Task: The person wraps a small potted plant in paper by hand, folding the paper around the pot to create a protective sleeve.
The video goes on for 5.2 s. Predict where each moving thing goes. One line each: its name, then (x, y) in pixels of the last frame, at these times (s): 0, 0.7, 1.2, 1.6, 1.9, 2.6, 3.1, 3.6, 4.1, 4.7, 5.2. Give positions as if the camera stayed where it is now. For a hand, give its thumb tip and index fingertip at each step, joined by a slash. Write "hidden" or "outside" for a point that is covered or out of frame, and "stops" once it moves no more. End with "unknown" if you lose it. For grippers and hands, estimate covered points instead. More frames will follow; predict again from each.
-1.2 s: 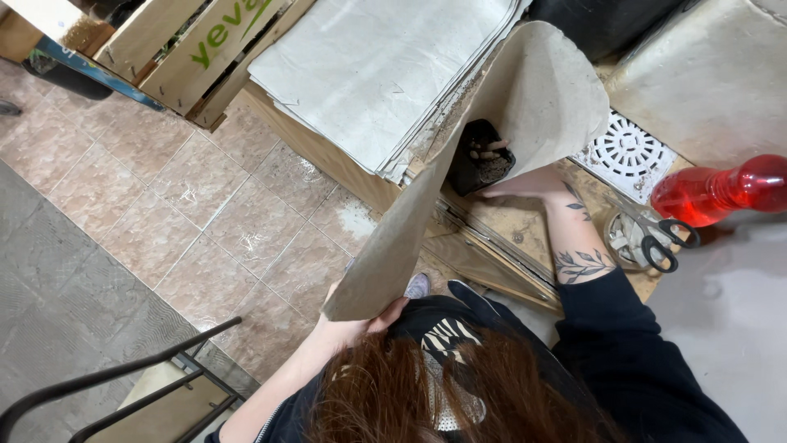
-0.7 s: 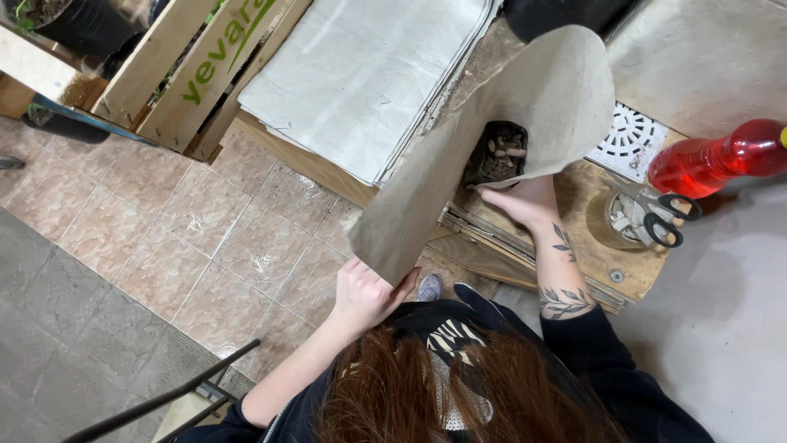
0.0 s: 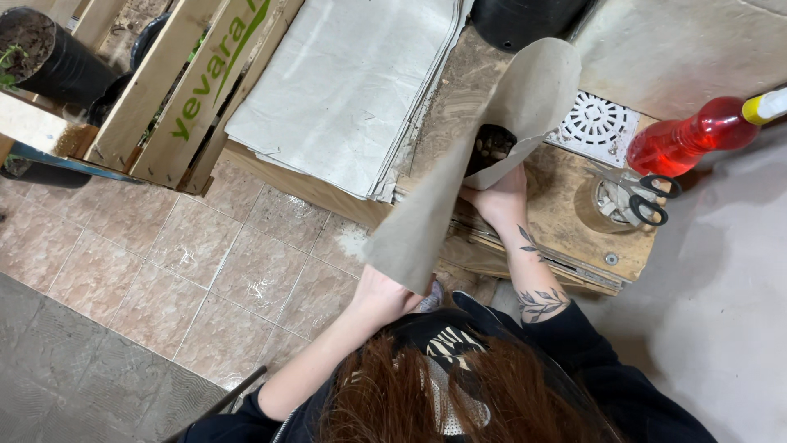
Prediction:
sheet of grey wrapping paper: (486, 129) (526, 166) (484, 128) (466, 130) (478, 128) (467, 132) (463, 124) (461, 118) (470, 120) (483, 127) (477, 128)
small black plant pot: (491, 149) (497, 169) (501, 183) (493, 182) (491, 181) (487, 189) hidden hidden hidden hidden hidden
left hand: (429, 270)/(417, 271) (501, 284)/(475, 264) (498, 272)/(471, 202) (457, 226)/(456, 204) (451, 231)/(450, 207) (499, 203)/(483, 186) (472, 199)/(466, 176) (450, 175)/(452, 158) (423, 105)/(424, 78) (412, 172)/(398, 174) (435, 192)/(424, 187)
right hand: (451, 186)/(489, 150) (465, 224)/(497, 178) (475, 189)/(497, 154) (469, 186)/(486, 156) (465, 187)/(485, 150) (478, 173)/(486, 157) (474, 203)/(490, 154) (469, 196)/(482, 150) (467, 205)/(488, 161) (453, 193)/(497, 161) (451, 194)/(494, 163)

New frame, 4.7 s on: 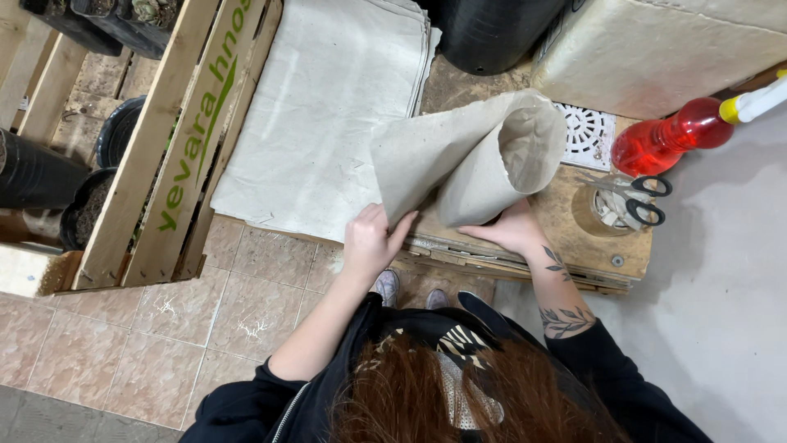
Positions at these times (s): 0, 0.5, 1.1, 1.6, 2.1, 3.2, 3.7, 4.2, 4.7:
sheet of grey wrapping paper: (473, 160) (467, 161) (471, 163) (484, 166) (486, 155) (496, 155) (484, 148) (488, 145) (504, 146)
left hand: (412, 217)/(397, 221) (440, 235)/(427, 230) (440, 227)/(442, 206) (424, 171)/(429, 158) (413, 230)/(404, 236) (459, 238)/(450, 238) (449, 232)/(443, 208) (443, 226)/(433, 177) (454, 245)/(442, 182)
right hand: (456, 230)/(490, 185) (451, 227)/(487, 189) (432, 223)/(476, 186) (436, 222)/(469, 187) (430, 224)/(467, 189) (456, 217)/(483, 185) (456, 237)/(484, 183) (460, 217)/(484, 176) (448, 224)/(490, 190)

